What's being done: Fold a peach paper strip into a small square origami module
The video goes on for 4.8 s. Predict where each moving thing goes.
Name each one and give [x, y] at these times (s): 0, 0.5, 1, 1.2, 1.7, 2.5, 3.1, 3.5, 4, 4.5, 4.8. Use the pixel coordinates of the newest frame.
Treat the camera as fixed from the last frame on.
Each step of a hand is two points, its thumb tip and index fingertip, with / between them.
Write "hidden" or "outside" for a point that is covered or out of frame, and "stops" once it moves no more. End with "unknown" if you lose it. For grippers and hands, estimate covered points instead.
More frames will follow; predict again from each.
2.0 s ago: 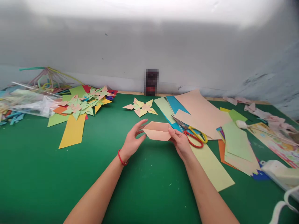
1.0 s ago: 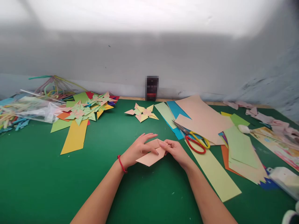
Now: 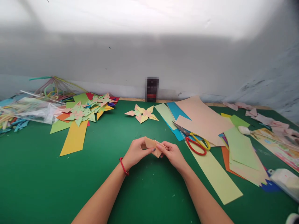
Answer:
folded peach paper strip: [154, 147] [154, 146] [154, 147] [154, 146] [151, 143] [152, 146] [154, 148] [153, 149] [153, 151] [153, 155] [154, 152]
left hand: [155, 150]/[155, 144] [155, 148]/[152, 145] [153, 146]/[152, 144] [152, 144]/[151, 146] [151, 141]/[150, 141] [152, 142]/[151, 148] [155, 144]/[154, 148] [154, 143]/[153, 146] [154, 143]/[154, 147] [157, 147]/[156, 151] [155, 144]/[155, 147]
right hand: [159, 146]/[158, 150] [158, 146]/[158, 151] [157, 151]/[157, 151] [157, 149]/[156, 148] [158, 146]/[157, 150] [158, 147]/[158, 151] [158, 148]/[159, 153] [157, 148]/[157, 150] [158, 149]/[157, 150] [161, 145]/[166, 154] [162, 144]/[166, 154]

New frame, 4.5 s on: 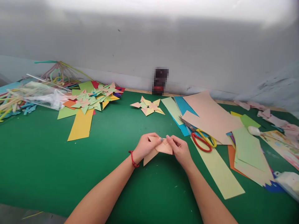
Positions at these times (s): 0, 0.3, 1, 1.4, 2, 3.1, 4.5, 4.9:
folded peach paper strip: [159, 147] [159, 144] [157, 138] [158, 139] [157, 139] [160, 145] [159, 140] [159, 141]
left hand: [163, 140]/[162, 144] [161, 137]/[160, 140] [157, 132]/[157, 135] [158, 134]/[157, 136] [158, 134]/[156, 138] [163, 139]/[161, 142] [159, 134]/[158, 138] [159, 135]/[159, 139]
right hand: [168, 138]/[172, 148] [169, 137]/[171, 148] [164, 141]/[164, 146] [164, 141]/[166, 148] [164, 142]/[166, 148] [169, 138]/[168, 143] [164, 142]/[165, 146] [164, 142]/[164, 147]

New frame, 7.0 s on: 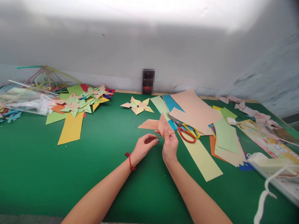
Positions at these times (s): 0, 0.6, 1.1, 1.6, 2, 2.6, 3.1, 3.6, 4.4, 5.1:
folded peach paper strip: [159, 125] [155, 127] [156, 127] [154, 128] [152, 129] [150, 129] [151, 129] [150, 128] [150, 129] [148, 131]
left hand: [158, 140]/[159, 138] [159, 138]/[159, 143] [159, 137]/[159, 143] [157, 136]/[156, 141] [156, 134]/[156, 138] [156, 134]/[157, 137] [155, 133]/[155, 135] [154, 132]/[154, 140] [153, 132]/[152, 142] [151, 131]/[150, 142]
right hand: [166, 129]/[163, 135] [161, 131]/[157, 134] [162, 131]/[160, 138] [160, 132]/[159, 138] [159, 132]/[158, 139] [158, 133]/[156, 137] [157, 132]/[156, 137] [158, 132]/[156, 133] [157, 133]/[156, 137] [155, 134]/[154, 138]

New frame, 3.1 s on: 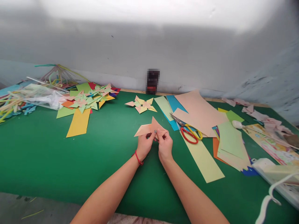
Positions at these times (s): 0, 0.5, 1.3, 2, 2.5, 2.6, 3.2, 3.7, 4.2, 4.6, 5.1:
left hand: [157, 131]/[157, 134] [156, 130]/[155, 138] [155, 130]/[153, 139] [153, 129]/[152, 140] [154, 129]/[151, 140] [154, 129]/[151, 140] [154, 130]/[152, 140] [156, 130]/[155, 141] [152, 130]/[155, 144] [163, 138]/[161, 143] [163, 139]/[160, 146]

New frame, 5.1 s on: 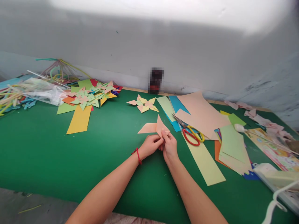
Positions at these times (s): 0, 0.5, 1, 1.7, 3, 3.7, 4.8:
left hand: [165, 139]/[162, 147] [163, 140]/[160, 150] [164, 139]/[162, 151] [163, 139]/[162, 150] [161, 135]/[159, 147] [159, 132]/[159, 136] [154, 132]/[159, 128]
right hand: [163, 130]/[164, 137] [162, 131]/[161, 135] [161, 131]/[162, 136] [162, 131]/[162, 136] [162, 131]/[163, 135] [164, 130]/[164, 135] [167, 131]/[158, 127]

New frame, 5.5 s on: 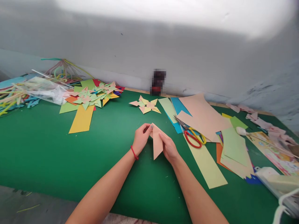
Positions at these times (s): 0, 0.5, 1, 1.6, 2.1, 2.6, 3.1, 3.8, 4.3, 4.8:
folded peach paper strip: [157, 139] [152, 144] [154, 148] [154, 143] [159, 139] [158, 141] [157, 140] [156, 135] [155, 133] [154, 131]
left hand: [152, 126]/[154, 127] [153, 131]/[153, 134] [157, 135]/[156, 138] [156, 133]/[156, 133] [154, 133]/[159, 127] [157, 145]/[161, 141] [159, 145]/[160, 142] [158, 134]/[156, 130] [157, 132]/[154, 128] [155, 131]/[152, 126]
right hand: [159, 132]/[155, 127] [161, 131]/[157, 136] [157, 133]/[160, 140] [160, 132]/[159, 136] [167, 129]/[166, 133] [165, 129]/[164, 134] [165, 130]/[164, 133] [165, 130]/[163, 133] [164, 131]/[162, 134] [157, 134]/[159, 134]

